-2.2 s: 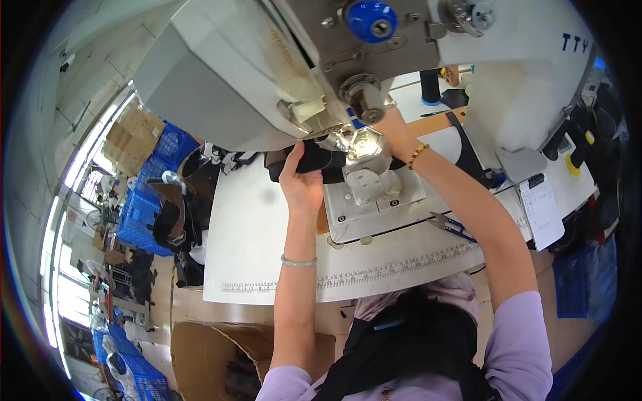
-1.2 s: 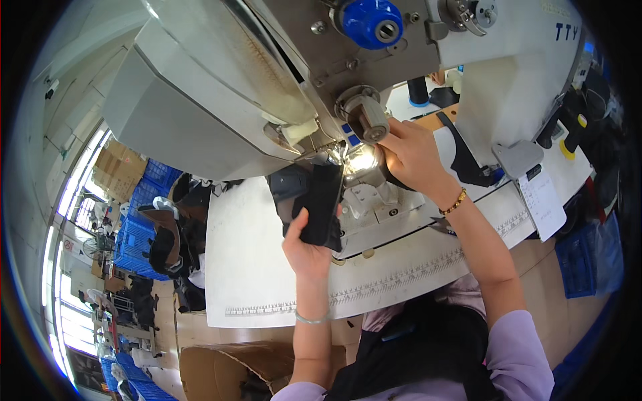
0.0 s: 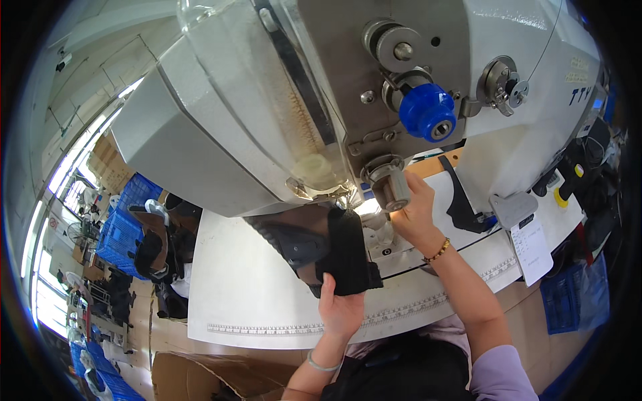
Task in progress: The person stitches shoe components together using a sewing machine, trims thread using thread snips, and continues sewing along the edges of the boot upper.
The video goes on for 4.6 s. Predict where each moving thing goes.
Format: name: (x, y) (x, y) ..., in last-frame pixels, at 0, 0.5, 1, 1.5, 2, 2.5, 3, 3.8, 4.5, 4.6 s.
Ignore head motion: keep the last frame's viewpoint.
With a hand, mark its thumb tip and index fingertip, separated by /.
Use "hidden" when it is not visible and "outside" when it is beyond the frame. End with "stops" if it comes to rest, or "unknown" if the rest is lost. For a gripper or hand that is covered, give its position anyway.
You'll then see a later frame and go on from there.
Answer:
black and brown boot upper: (321, 244) (316, 242) (311, 239) (307, 244) (309, 241) (306, 241) (305, 241) (309, 238) (313, 246) (315, 246)
small black fabric piece: hidden (386, 195) (390, 211) hidden hidden hidden (407, 205) (407, 205) hidden hidden
left hand: (322, 276)/(336, 253) (331, 277)/(345, 234) (329, 272)/(339, 239) (346, 271)/(352, 242) (343, 271)/(352, 242) (342, 267)/(350, 237) (334, 282)/(339, 243) (331, 281)/(343, 249) (346, 288)/(354, 247) (348, 289)/(356, 249)
right hand: (388, 191)/(382, 183) (394, 201)/(388, 194) (388, 189)/(384, 185) (386, 193)/(383, 186) (385, 194)/(384, 186) (384, 191)/(383, 184) (382, 233)/(383, 228) (352, 239)/(356, 251) (389, 188)/(385, 179) (386, 193)/(376, 187)

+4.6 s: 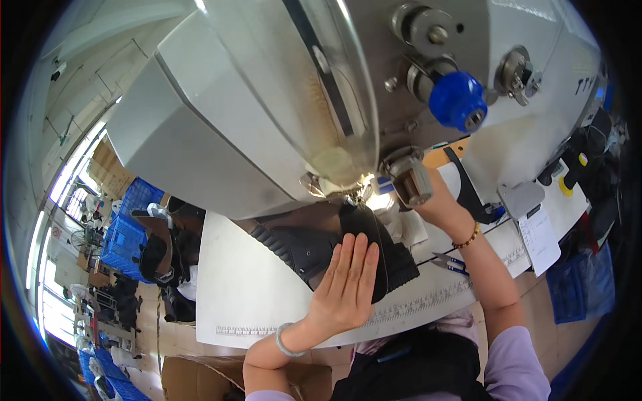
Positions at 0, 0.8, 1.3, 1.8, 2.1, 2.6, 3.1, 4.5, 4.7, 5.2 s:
black and brown boot upper: (326, 244) (329, 242) (328, 239) (329, 238) (327, 237) (321, 232) (316, 234) (319, 227) (323, 228) (315, 224)
left hand: (361, 286)/(368, 245) (334, 269)/(346, 237) (334, 259)/(340, 232) (325, 273)/(338, 239) (334, 282)/(345, 240) (335, 274)/(351, 256) (336, 271)/(353, 256) (331, 254)/(350, 236) (328, 248)/(347, 229) (357, 250)/(354, 234)
right hand: (395, 187)/(385, 181) (404, 189)/(388, 183) (405, 188)/(392, 180) (390, 183)/(386, 179) (411, 173)/(415, 168) (373, 268)/(364, 263) (369, 240)/(367, 252) (365, 219)/(376, 232) (396, 221)/(396, 220) (386, 227)/(375, 217)

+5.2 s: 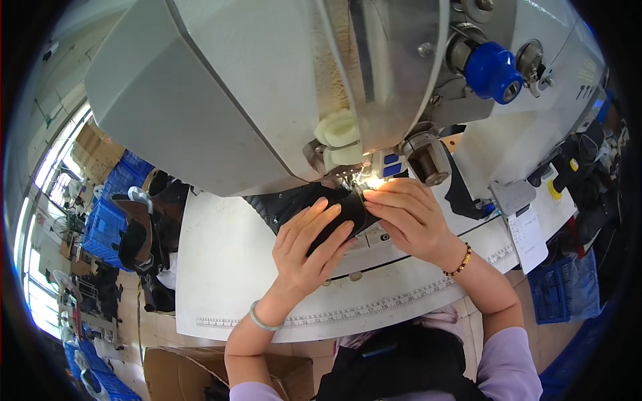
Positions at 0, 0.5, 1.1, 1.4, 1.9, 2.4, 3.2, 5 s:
black and brown boot upper: (306, 211) (308, 210) (310, 203) (312, 207) (293, 210) (279, 223) (293, 253) (288, 259)
left hand: (349, 240)/(347, 222) (345, 237)/(344, 228) (341, 221)/(344, 209) (335, 221)/(340, 209) (338, 225)/(339, 202) (328, 232)/(342, 198) (329, 273)/(316, 220) (344, 217)/(331, 200)
right hand: (380, 217)/(370, 205) (376, 228)/(373, 206) (380, 213)/(385, 199) (381, 212)/(387, 203) (385, 192)/(391, 184) (390, 178)/(400, 162) (343, 273)/(339, 256) (355, 216)/(356, 233)

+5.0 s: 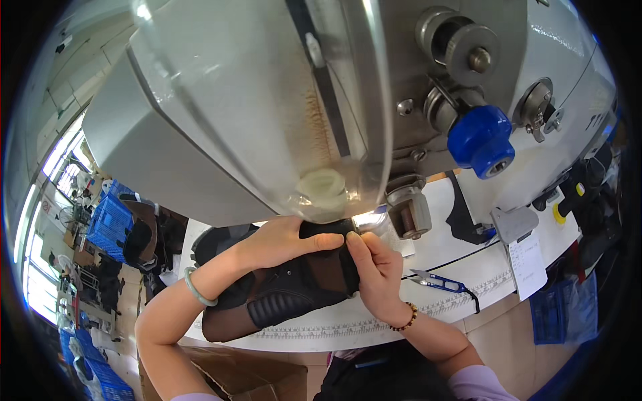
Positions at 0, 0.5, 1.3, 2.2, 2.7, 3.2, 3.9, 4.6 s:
black and brown boot upper: (284, 276) (282, 272) (293, 274) (291, 277) (311, 295) (291, 281) (323, 298) (347, 306)
left hand: (340, 241)/(331, 220) (336, 242)/(337, 217) (338, 235)/(332, 220) (336, 236)/(329, 219) (335, 232)/(331, 224) (335, 229)/(332, 220) (336, 241)/(322, 233) (345, 236)/(328, 236)
right hand: (352, 240)/(352, 256) (345, 262)/(347, 265) (364, 278)/(351, 258) (353, 283)/(345, 270) (370, 273)/(363, 264) (354, 274)/(350, 269) (381, 249)/(376, 247) (395, 227)/(388, 219)

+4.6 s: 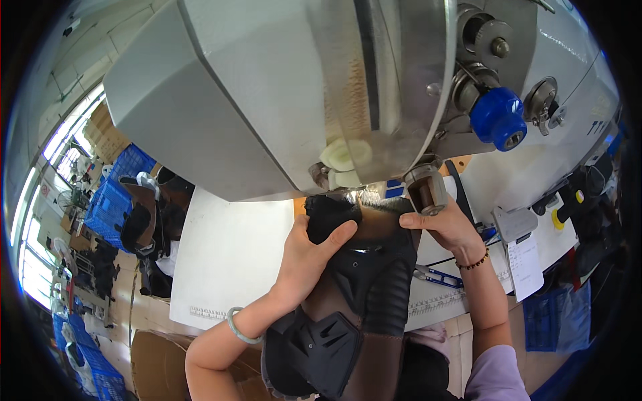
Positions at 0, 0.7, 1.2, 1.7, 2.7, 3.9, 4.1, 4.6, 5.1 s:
black and brown boot upper: (349, 296) (328, 291) (317, 289) (293, 269) (288, 247) (282, 237) (282, 240) (280, 258) (290, 262)
left hand: (350, 224)/(331, 225) (337, 221)/(319, 215) (334, 219)/(328, 200) (315, 211)/(319, 193) (323, 270)/(340, 227) (317, 257)/(341, 218) (321, 270)/(339, 232) (333, 263)/(341, 229) (331, 265)/(343, 233)
right hand: (400, 217)/(392, 210) (393, 219)/(384, 215) (388, 229)/(386, 230) (377, 235)/(372, 227) (371, 249)/(361, 232) (363, 238)/(358, 225) (356, 262)/(356, 242) (360, 271)/(349, 263) (358, 255)/(347, 241)

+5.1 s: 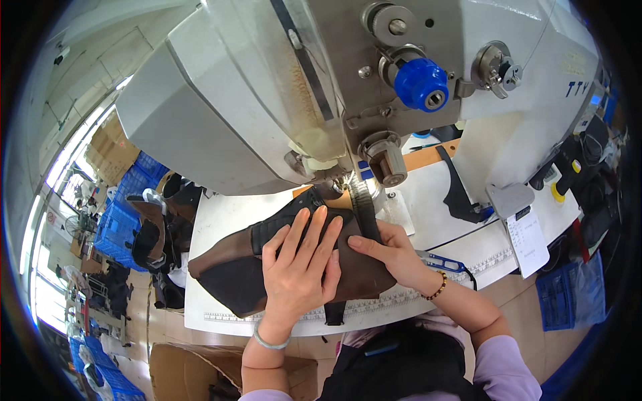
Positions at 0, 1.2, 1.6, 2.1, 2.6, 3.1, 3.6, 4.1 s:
left hand: (330, 252)/(338, 221) (255, 242)/(244, 213) (207, 247)/(196, 227) (337, 234)/(338, 208) (339, 232)/(342, 211) (341, 224)/(340, 208) (348, 221)/(343, 218) (338, 213)/(336, 205)
right hand: (355, 241)/(344, 230) (372, 232)/(350, 220) (357, 235)/(340, 235) (355, 239)/(343, 236) (364, 236)/(351, 236) (360, 230)/(351, 234) (367, 222)/(357, 223) (361, 223)/(354, 224)

